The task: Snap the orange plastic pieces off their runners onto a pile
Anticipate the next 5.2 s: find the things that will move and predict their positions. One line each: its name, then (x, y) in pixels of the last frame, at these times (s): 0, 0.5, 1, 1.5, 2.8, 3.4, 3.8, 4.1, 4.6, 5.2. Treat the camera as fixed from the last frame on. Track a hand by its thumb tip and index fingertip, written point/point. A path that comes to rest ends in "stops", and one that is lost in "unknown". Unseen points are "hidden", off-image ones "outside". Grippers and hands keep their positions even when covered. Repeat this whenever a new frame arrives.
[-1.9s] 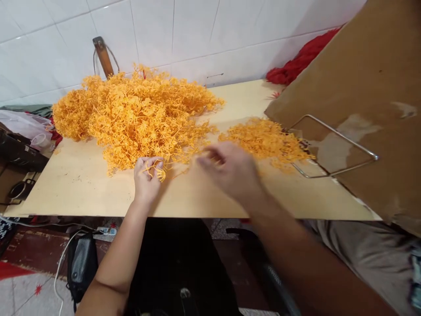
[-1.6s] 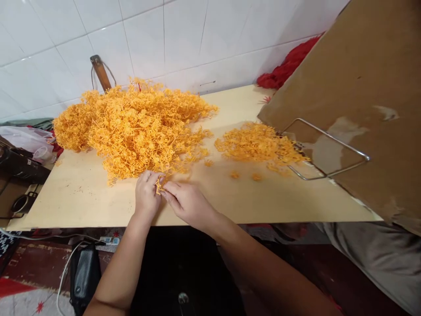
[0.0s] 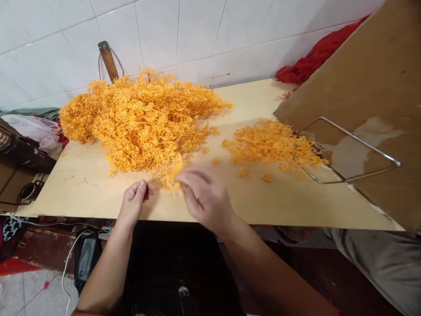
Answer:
orange plastic runner sprig: (168, 178) (170, 204) (173, 206) (176, 199) (169, 202) (166, 191) (176, 200) (162, 193) hidden hidden
left hand: (146, 179)/(152, 187) (171, 198)/(171, 199) (170, 190)/(167, 192) (169, 189)/(171, 192) (164, 183)/(167, 184) (159, 174)/(156, 174) (172, 180)/(170, 184) (163, 176)/(158, 177) (194, 191)/(188, 195) (197, 186)/(195, 188)
right hand: (181, 187)/(169, 189) (182, 217)/(180, 212) (174, 221)/(171, 229) (195, 195)/(191, 194) (168, 201)/(171, 203) (182, 217)/(190, 224) (186, 202)/(182, 209) (167, 241)/(176, 256) (264, 146)/(304, 123) (196, 190)/(198, 190)

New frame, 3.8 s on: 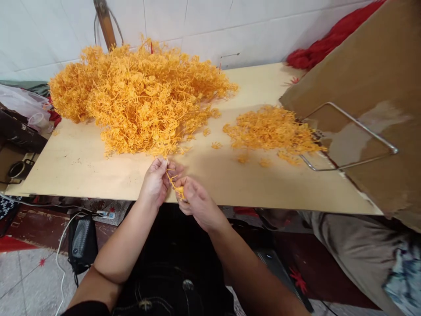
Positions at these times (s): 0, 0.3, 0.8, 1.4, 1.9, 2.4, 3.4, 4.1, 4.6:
orange plastic runner sprig: (171, 180) (157, 173) hidden hidden hidden hidden hidden hidden hidden
orange plastic runner sprig: hidden hidden (183, 167) (186, 166) (184, 172) (184, 165) (179, 164) (172, 162) (169, 160)
left hand: (168, 160)/(166, 164) (159, 156)/(154, 156) (190, 171)/(183, 176) (193, 165)/(190, 169) (182, 164)/(182, 165) (193, 168)/(192, 176) (180, 158)/(175, 168) (175, 162)/(170, 175) (169, 167)/(161, 176)
right hand: (182, 180)/(177, 189) (159, 218)/(168, 232) (266, 127)/(310, 102) (192, 170)/(193, 171) (184, 196)/(182, 204) (203, 160)/(203, 163) (198, 180)/(198, 178) (178, 151)/(185, 161) (250, 122)/(255, 129)

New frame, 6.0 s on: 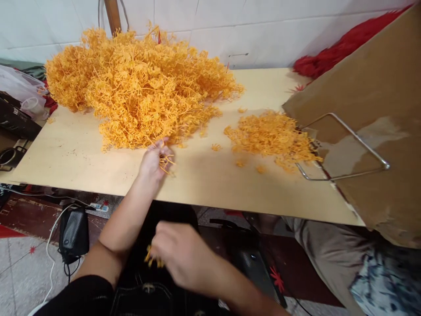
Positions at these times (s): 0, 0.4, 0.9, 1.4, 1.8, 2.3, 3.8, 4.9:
orange plastic runner sprig: (165, 161) (181, 174) (180, 165) (183, 172) (177, 166) (180, 169) (160, 146) hidden
left hand: (173, 152)/(172, 144) (186, 156)/(184, 154) (187, 157)/(184, 156) (182, 158)/(179, 153) (175, 152)/(173, 147) (177, 156)/(177, 152) (168, 144)/(165, 149) (134, 135)/(124, 108)
right hand: (163, 232)/(168, 244) (186, 179)/(188, 179) (180, 179)/(174, 179) (190, 183)/(190, 189) (194, 196)/(193, 201) (285, 123)/(268, 116) (267, 142)/(269, 137) (182, 130)/(184, 106)

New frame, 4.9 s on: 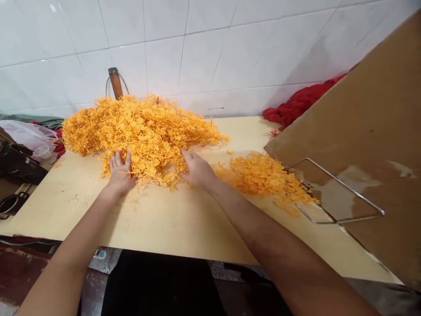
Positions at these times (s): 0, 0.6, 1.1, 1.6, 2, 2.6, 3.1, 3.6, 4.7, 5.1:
large tangled heap of orange plastic runners: (138, 136) (141, 128) (142, 139) (141, 144) stops
orange plastic runner sprig: hidden hidden (175, 207) (185, 219) (184, 224) (171, 222) (180, 228) hidden (179, 218) (184, 217)
left hand: (137, 177)/(128, 153) (140, 162)/(131, 144) (121, 184)/(123, 167) (179, 221)/(182, 217) (182, 205)/(181, 207) (177, 201)/(177, 203) (184, 213)/(190, 215) unknown
right hand: (181, 174)/(181, 153) (171, 168)/(173, 161) (166, 196)/(171, 185) (189, 200)/(188, 197) (184, 216)/(185, 208) (174, 226)/(178, 238) (187, 225)/(189, 242) (179, 276)/(174, 281) (200, 243)/(206, 259) (220, 198)/(227, 189)

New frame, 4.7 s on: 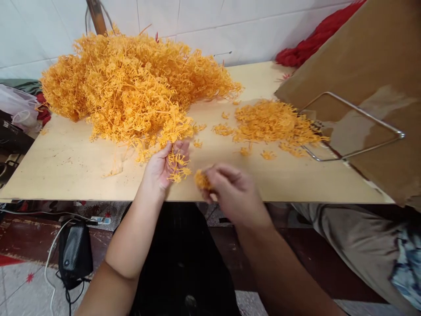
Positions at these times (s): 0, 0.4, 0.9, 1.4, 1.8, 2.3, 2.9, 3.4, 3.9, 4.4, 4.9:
orange plastic runner sprig: (177, 166) (182, 167) (174, 157) (180, 165) (179, 162) (176, 158) hidden hidden hidden hidden hidden
orange plastic runner sprig: hidden hidden hidden hidden hidden hidden (176, 150) (172, 151) (172, 154) (173, 160) (178, 148)
left hand: (170, 144)/(175, 143) (175, 145)/(186, 140) (171, 138)/(170, 141) (175, 138)/(187, 140) (173, 139)/(178, 146) (168, 136)/(164, 143) (187, 162)/(187, 164) (176, 166)/(186, 169) (181, 170)/(189, 172) (187, 178)/(189, 177) (184, 177)/(188, 179)
right hand: (201, 178)/(206, 193) (223, 138)/(230, 130) (176, 198)/(179, 210) (189, 160)/(187, 165) (173, 171)/(174, 173) (175, 218)/(183, 235) (224, 124)/(231, 131) (220, 126)/(226, 116) (241, 114)/(245, 107) (169, 162)/(175, 169) (175, 141)/(179, 143)

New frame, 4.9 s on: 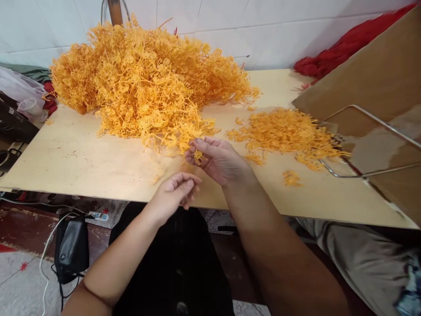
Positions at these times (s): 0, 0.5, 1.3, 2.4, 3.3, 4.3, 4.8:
orange plastic runner sprig: (193, 149) (184, 146) hidden (212, 136) (208, 153) (192, 157) (194, 159)
left hand: (197, 181)/(201, 183) (182, 156)/(182, 174) (263, 144)/(265, 141) (189, 169)/(194, 178) (212, 161)/(203, 175) (182, 138)/(199, 159) (203, 164)/(202, 175)
right hand: (191, 142)/(194, 144) (173, 150)/(180, 153) (197, 142)/(195, 157) (207, 122)/(212, 134) (205, 143)/(207, 162) (216, 165)/(213, 177) (197, 157)/(203, 168)

